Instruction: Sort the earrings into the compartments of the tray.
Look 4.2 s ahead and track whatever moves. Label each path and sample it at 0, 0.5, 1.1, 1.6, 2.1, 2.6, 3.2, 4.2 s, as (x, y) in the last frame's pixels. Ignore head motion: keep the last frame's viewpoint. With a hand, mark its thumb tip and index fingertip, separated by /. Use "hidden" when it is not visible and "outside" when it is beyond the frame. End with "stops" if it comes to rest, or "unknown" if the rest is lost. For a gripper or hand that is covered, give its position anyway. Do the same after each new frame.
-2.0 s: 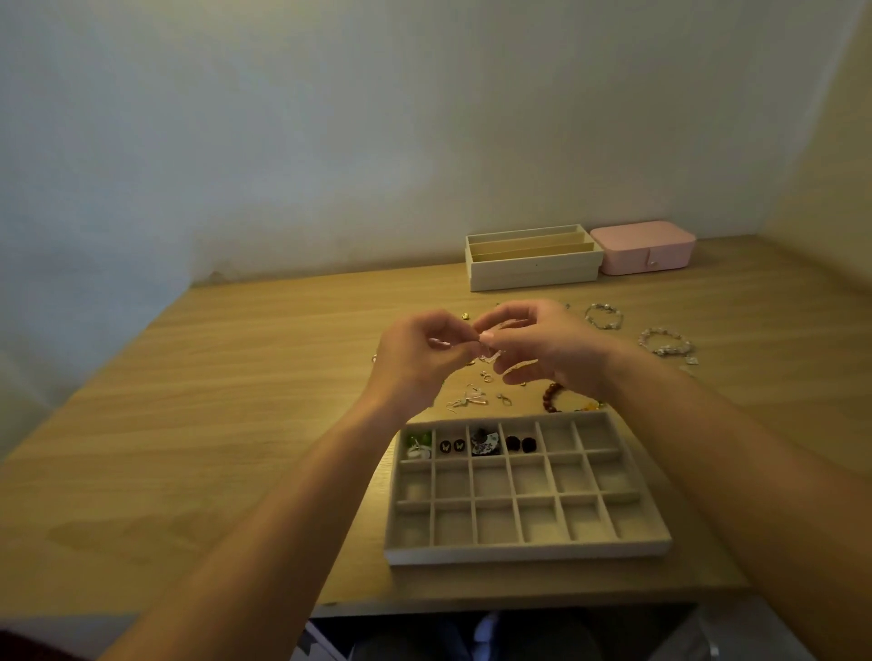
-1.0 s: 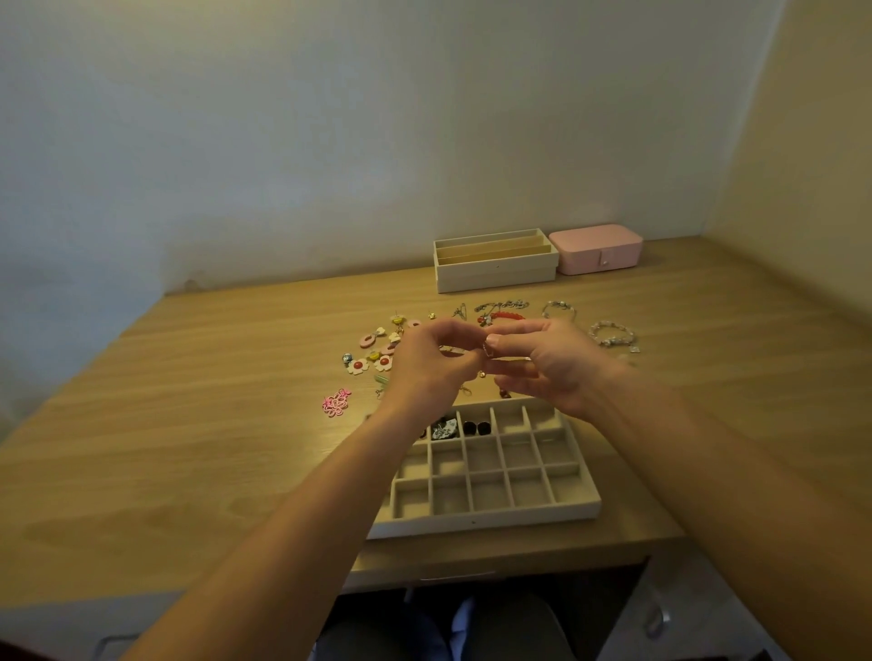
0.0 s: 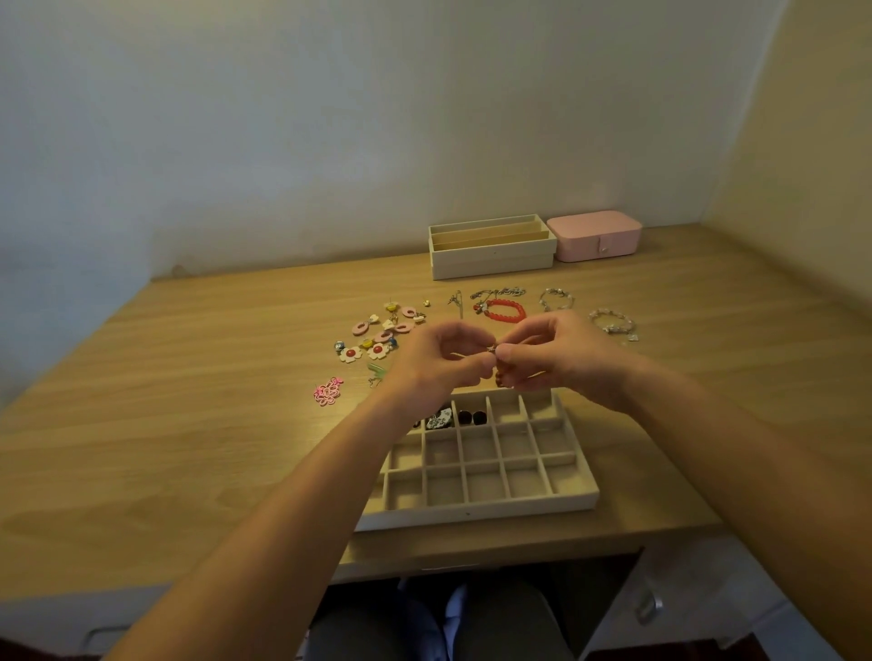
gold hoop earring: (493, 353) (497, 380) (496, 398) (506, 410) (460, 409) stops
left hand: (494, 361)/(492, 344) (495, 372)/(497, 371) (487, 397)/(494, 391) (480, 389)/(507, 401) (472, 388)/(490, 393) (421, 389)/(443, 401) (442, 394)/(440, 393) (332, 325)/(336, 317)
right hand: (496, 356)/(492, 355) (500, 380)/(500, 386) (493, 404)/(488, 399) (515, 397)/(494, 405) (500, 380)/(491, 392) (465, 355)/(455, 366) (487, 316)/(476, 318) (417, 310)/(404, 301)

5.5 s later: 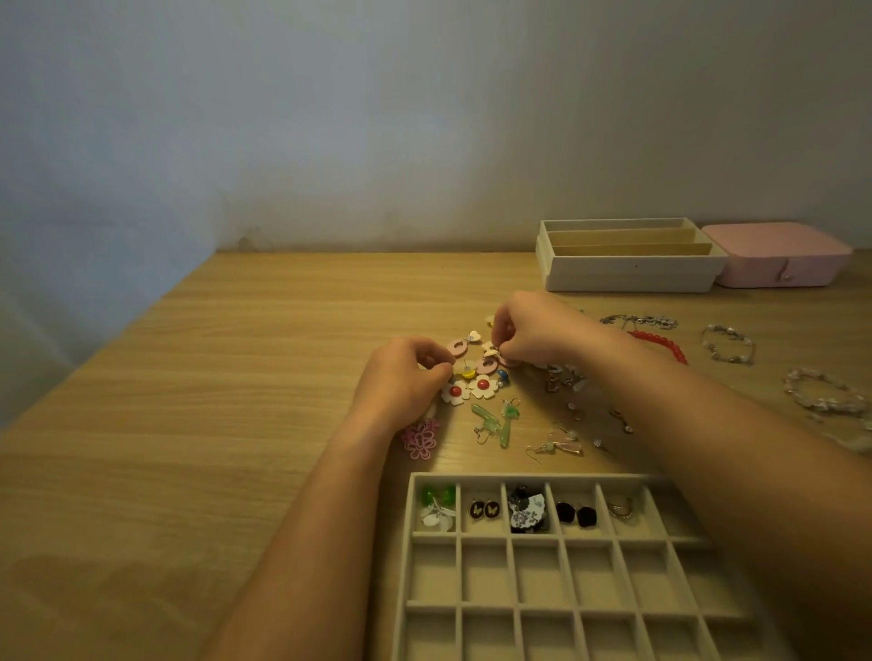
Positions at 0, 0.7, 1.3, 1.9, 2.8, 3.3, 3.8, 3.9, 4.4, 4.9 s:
gold hoop earring: (500, 349) (550, 326) (672, 460) (640, 448) (628, 507) (627, 509) (631, 515) (630, 516) (619, 509) (629, 510)
left hand: (450, 359)/(457, 355) (549, 336)/(547, 324) (692, 476)/(673, 461) (653, 467)/(639, 452) (598, 467)/(612, 465) (593, 462)/(619, 472) (579, 470)/(642, 509) (580, 467)/(638, 502) (583, 464)/(642, 488) (578, 468)/(636, 498)
right hand: (505, 347)/(490, 348) (560, 335)/(550, 325) (674, 458)/(666, 454) (650, 458)/(638, 462) (636, 515)/(618, 515) (630, 507)/(617, 512) (649, 501)/(624, 522) (639, 505)/(617, 517) (619, 510)/(607, 513) (644, 496)/(625, 508)

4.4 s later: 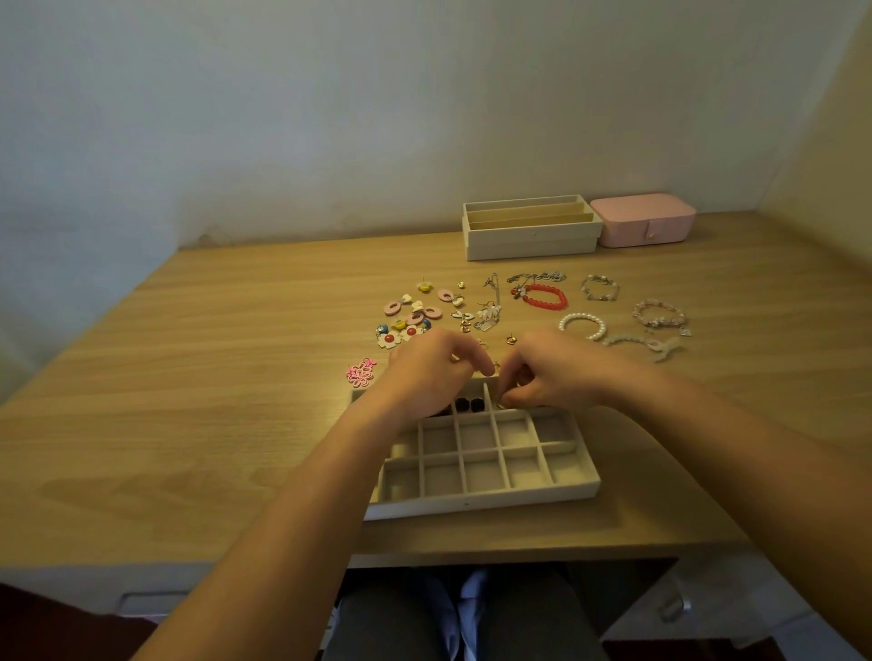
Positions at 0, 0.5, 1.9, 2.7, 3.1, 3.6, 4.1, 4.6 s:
white flower earring with red center and blue stud: (388, 339) (388, 339) (388, 336) (417, 309) (472, 314) (529, 318) (544, 356) (545, 387)
left hand: (467, 363)/(505, 372) (469, 371)/(506, 384) (390, 326)/(391, 317) (419, 284)/(425, 278) (458, 286)/(467, 279) (500, 303)/(514, 292) (521, 347)/(535, 334) (525, 370)/(533, 354)
right hand: (498, 396)/(492, 400) (513, 383)/(501, 393) (437, 303)/(426, 309) (443, 312)/(425, 285) (459, 319)/(460, 306) (519, 333)/(524, 320) (547, 366)/(540, 346) (539, 379)/(537, 366)

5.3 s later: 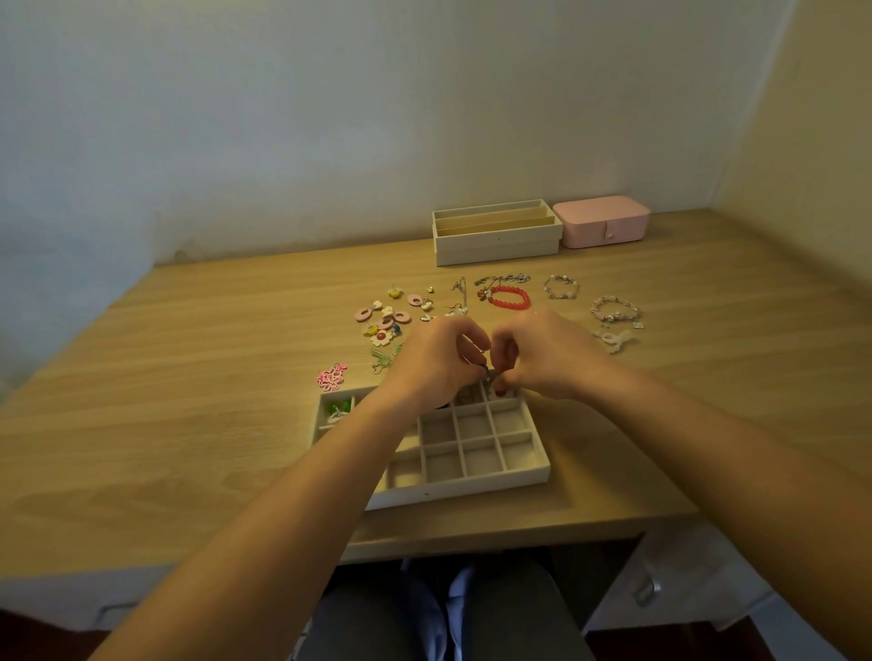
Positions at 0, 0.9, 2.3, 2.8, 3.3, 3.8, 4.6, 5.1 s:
white flower earring with red center and blue stud: (381, 337) (381, 337) hidden hidden (407, 320) (448, 332) (490, 355) (497, 370)
left hand: (481, 374)/(487, 348) (493, 383)/(495, 357) (395, 321)/(398, 310) (398, 326)/(397, 317) (417, 310)/(417, 289) (453, 314)/(445, 280) (487, 357)/(490, 345) (482, 363)/(483, 357)
right hand: (491, 387)/(496, 372) (513, 370)/(499, 365) (435, 309)/(416, 307) (434, 308)/(421, 310) (430, 288)/(424, 292) (438, 303)/(441, 292) (503, 330)/(495, 327) (500, 367)/(505, 355)

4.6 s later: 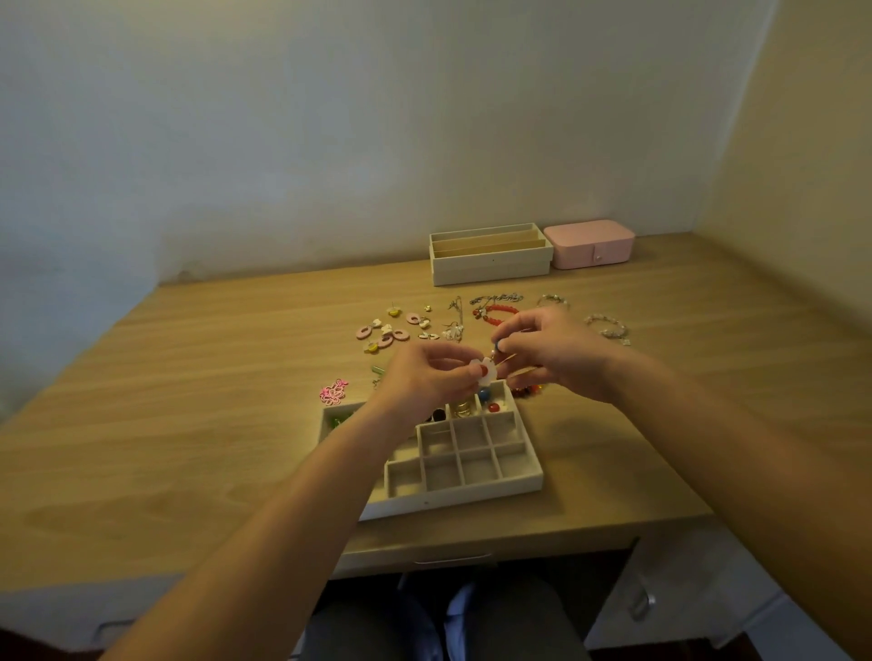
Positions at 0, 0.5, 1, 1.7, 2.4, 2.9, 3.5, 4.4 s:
white flower earring with red center and blue stud: (486, 371) (493, 384) (505, 377) (514, 376) (505, 397) (503, 395) (499, 399) (496, 406)
left hand: (483, 372)/(486, 361) (478, 378)/(479, 372) (485, 385)/(482, 384) (493, 398)/(490, 387) (493, 406)/(488, 396) (488, 397)/(481, 391) (495, 406)/(481, 395) (496, 402)/(486, 399)
right hand: (498, 347)/(491, 344) (496, 382)/(500, 370) (504, 376)/(509, 363) (515, 372)/(518, 359) (504, 389)/(503, 378) (497, 386)/(496, 375) (493, 390)/(487, 381) (502, 393)/(490, 392)

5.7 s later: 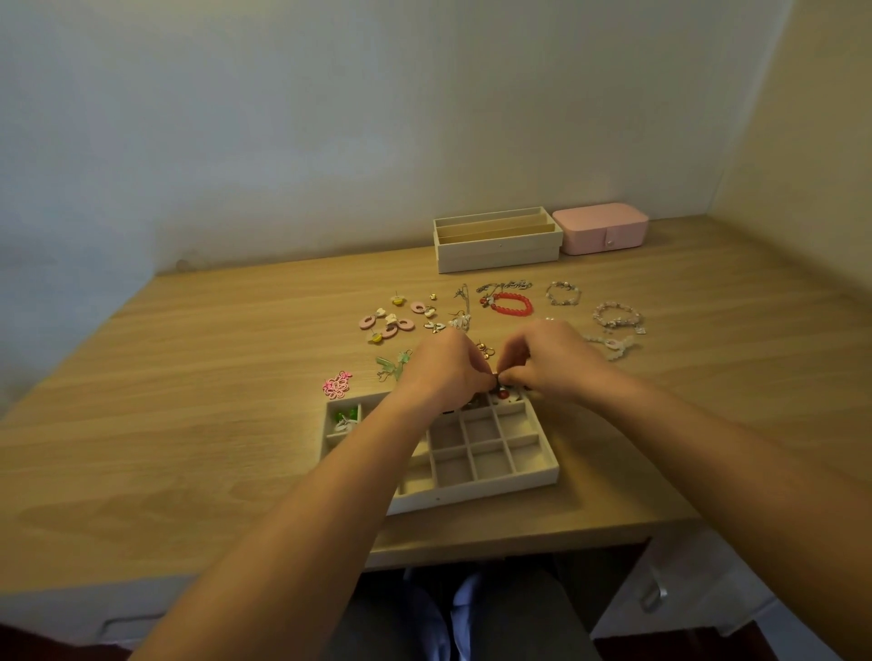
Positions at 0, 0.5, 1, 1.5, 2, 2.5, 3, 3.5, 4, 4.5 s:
pink oval earring with white stud: (390, 330) (390, 330) (390, 330) (390, 330) (390, 330) (388, 320) (374, 318) (378, 311) (347, 334) (341, 425)
left hand: (492, 378)/(492, 379) (493, 383)/(507, 393) (417, 358)/(428, 356) (339, 348)/(349, 340) (344, 317)/(353, 305) (349, 311)/(356, 302) (371, 324)/(364, 308) (377, 303)/(377, 305) (347, 330)/(352, 324) (332, 433)/(322, 421)
right hand: (498, 373)/(492, 373) (510, 377)/(501, 398) (486, 342)/(471, 358) (424, 325)/(397, 326) (392, 322)/(377, 314) (388, 309)/(383, 310) (370, 302)/(369, 307) (376, 289)/(368, 301) (350, 311)/(353, 314) (338, 422)/(343, 403)

